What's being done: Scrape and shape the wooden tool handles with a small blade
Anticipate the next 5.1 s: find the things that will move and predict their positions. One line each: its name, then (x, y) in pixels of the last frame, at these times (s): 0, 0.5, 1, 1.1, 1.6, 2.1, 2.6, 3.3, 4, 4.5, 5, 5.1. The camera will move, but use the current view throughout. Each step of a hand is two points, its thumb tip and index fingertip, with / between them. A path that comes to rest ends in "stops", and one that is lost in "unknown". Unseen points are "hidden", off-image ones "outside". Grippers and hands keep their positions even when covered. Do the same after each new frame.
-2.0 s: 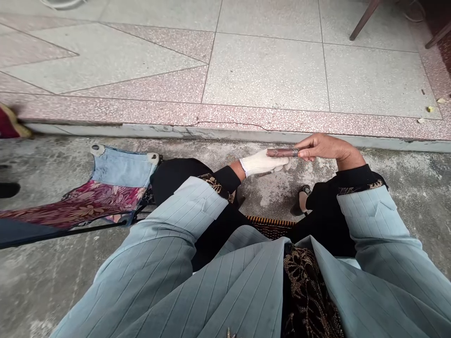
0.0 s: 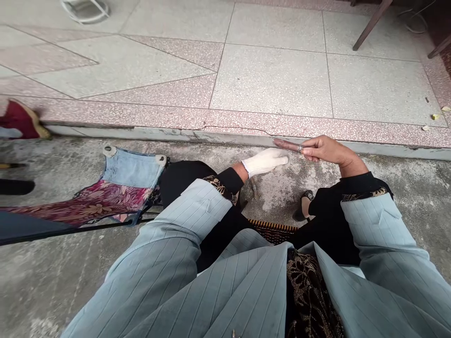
straight wooden stick with silvery band: (306, 150) (315, 162) (305, 146) (306, 145) (320, 158) (304, 144) (305, 175) (306, 151) (308, 145) (318, 159) (307, 151) (306, 146)
curved wooden piece: (254, 191) (260, 180) (263, 188) (262, 189) (263, 186) (265, 183) (260, 185) (262, 186) (264, 187) (258, 184) (269, 181) (275, 184)
left hand: (291, 160)/(288, 165) (288, 168)/(283, 172) (295, 164)/(291, 172) (295, 168)/(291, 175) (287, 167)/(284, 170) (296, 158)/(294, 165) (291, 170)/(286, 174) (297, 172)/(286, 179) (297, 161)/(292, 173) (288, 167)/(281, 168) (295, 161)/(288, 169) (294, 161)/(287, 170)
right hand: (298, 154)/(296, 159) (297, 171)/(301, 173) (300, 147)/(300, 152) (298, 148)/(298, 149) (298, 163)/(302, 164) (296, 144)/(304, 152) (297, 181)/(306, 182) (298, 151)/(302, 155) (302, 148)/(309, 155) (297, 164)/(302, 166) (301, 158)/(305, 162) (300, 149)/(308, 156)

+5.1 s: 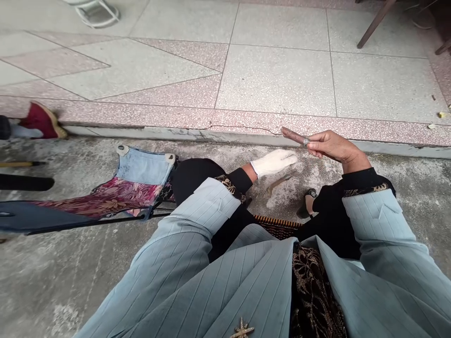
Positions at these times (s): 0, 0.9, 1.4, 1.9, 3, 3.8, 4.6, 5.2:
straight wooden stick with silvery band: (310, 145) (306, 137) (300, 165) (302, 141) (308, 131) (310, 163) (308, 159) (315, 139)
curved wooden piece: (279, 181) (283, 194) (285, 191) (282, 194) (276, 180) (272, 178) (264, 175) (281, 170)
left hand: (298, 159)/(290, 167) (293, 159)/(287, 169) (287, 157)/(284, 163) (291, 161)/(285, 169) (297, 149)/(293, 159) (296, 162)/(293, 167) (297, 161)/(293, 166) (294, 151)/(291, 158)
right hand: (304, 147)/(312, 154) (297, 138)/(303, 145) (294, 172)/(292, 173) (294, 142)/(299, 147) (301, 134)/(310, 141) (303, 171)/(302, 173) (305, 168)/(300, 170) (310, 141)/(309, 148)

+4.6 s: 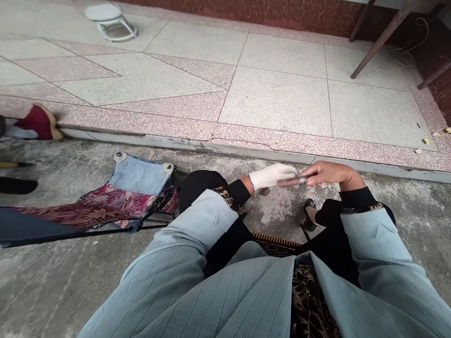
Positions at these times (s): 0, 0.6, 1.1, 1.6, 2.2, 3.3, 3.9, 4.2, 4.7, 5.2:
straight wooden stick with silvery band: (307, 179) (314, 162) (310, 159) (317, 141) (322, 155) (311, 176) (306, 152) (320, 161) (307, 160) (312, 146)
curved wooden piece: (264, 192) (281, 188) (277, 184) (271, 185) (264, 187) (269, 185) (273, 184) (271, 187) stops
coil of thin clear line: hidden (287, 176) (286, 169) (289, 170) (291, 171) (290, 166) (292, 168) (289, 167) (284, 164) (287, 161)
left hand: (296, 180)/(292, 184) (294, 170)/(291, 177) (288, 173)/(290, 175) unknown
right hand: (304, 188)/(299, 189) (310, 164)/(308, 169) (308, 159)/(304, 163) (313, 141)/(306, 146) (305, 156)/(307, 159) (299, 185)/(298, 188) (300, 154)/(304, 161) (304, 164)/(305, 166) (304, 166)/(301, 169) (310, 143)/(299, 149)

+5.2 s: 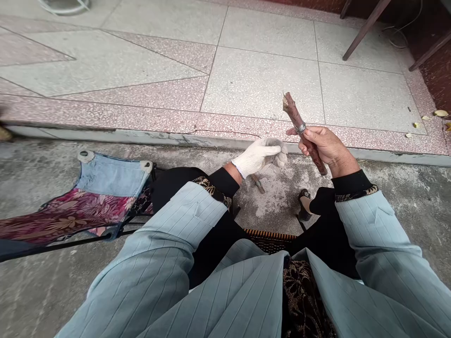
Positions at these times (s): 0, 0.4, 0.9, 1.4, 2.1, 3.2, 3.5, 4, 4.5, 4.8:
straight wooden stick with silvery band: (304, 133) (301, 134) (300, 135) (300, 169) (306, 149) (300, 167) (307, 133) (303, 138) (295, 176) (298, 140)
curved wooden piece: (257, 182) (258, 183) (255, 190) (252, 191) (253, 191) (263, 195) (265, 198) (270, 192) (265, 184) (278, 180)
coil of thin clear line: (277, 152) (274, 152) (280, 151) (281, 155) (282, 162) (282, 160) (286, 168) (279, 160) (274, 162) (277, 165)
left hand: (286, 150)/(285, 152) (285, 148)/(282, 150) (283, 153)/(285, 154) (283, 160)/(288, 162) (286, 167)/(284, 172) (287, 165)/(285, 169) (290, 169)/(286, 178) (284, 163)/(281, 171) (278, 166)/(276, 170) (282, 167)/(280, 173)
right hand: (301, 130)/(290, 137) (302, 131)/(291, 138) (292, 133)/(293, 141) (288, 178)/(292, 181) (297, 151)/(300, 155) (304, 165)/(301, 163) (301, 136)/(301, 141) (299, 145)/(300, 152) (294, 181)/(294, 178) (295, 143)/(298, 149)

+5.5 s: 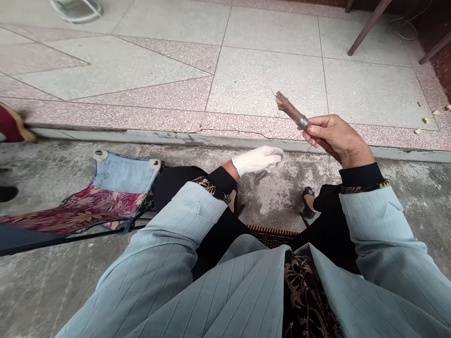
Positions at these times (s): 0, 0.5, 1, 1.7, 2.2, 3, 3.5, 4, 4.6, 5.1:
straight wooden stick with silvery band: (306, 127) (311, 159) (296, 151) (300, 148) (320, 160) (318, 160) (306, 129) (303, 165) (298, 144) (299, 174)
curved wooden piece: (265, 171) (265, 173) hidden hidden (267, 176) hidden hidden (258, 185) (256, 187) (267, 185)
coil of thin clear line: (278, 158) (276, 154) (278, 158) (281, 162) (280, 161) (281, 162) (285, 172) (274, 157) (278, 157) (281, 161)
right hand: (301, 131)/(299, 136) (297, 165)/(298, 167) (295, 157)/(294, 160) (298, 156)/(297, 159) (304, 167)/(307, 169) (299, 168)/(299, 171) (301, 134)/(301, 139) (295, 171)/(295, 173) (296, 149)/(293, 149) (295, 183)/(296, 186)

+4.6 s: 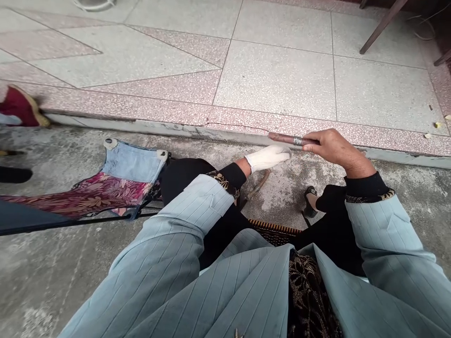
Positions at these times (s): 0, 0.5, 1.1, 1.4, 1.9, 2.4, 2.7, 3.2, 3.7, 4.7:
straight wooden stick with silvery band: (306, 143) (304, 173) (315, 169) (325, 129) (316, 161) (312, 140) (323, 151) (317, 137) (308, 175) hidden
curved wooden piece: (261, 183) (272, 182) (273, 178) (273, 178) (271, 178) (272, 189) (274, 185) (272, 179) (271, 178) hidden
coil of thin clear line: (284, 155) (288, 159) (285, 159) (287, 159) (281, 153) (289, 169) (290, 167) (288, 160) (286, 160) (284, 150)
left hand: (291, 157)/(286, 162) (290, 164)/(286, 168) (289, 165)/(284, 170) (293, 164)/(289, 171) (284, 158)/(283, 163) (293, 172)/(290, 178) (293, 172)/(289, 178) (299, 160)/(294, 168) (292, 165)/(288, 169) (291, 155)/(289, 159)
right hand: (303, 148)/(300, 148) (300, 182)/(301, 184) (307, 177)/(308, 180) (319, 134)/(316, 138) (306, 167)/(305, 169) (307, 143)/(305, 145) (308, 154)/(309, 154) (312, 145)/(310, 149) (305, 180)/(304, 183) unknown

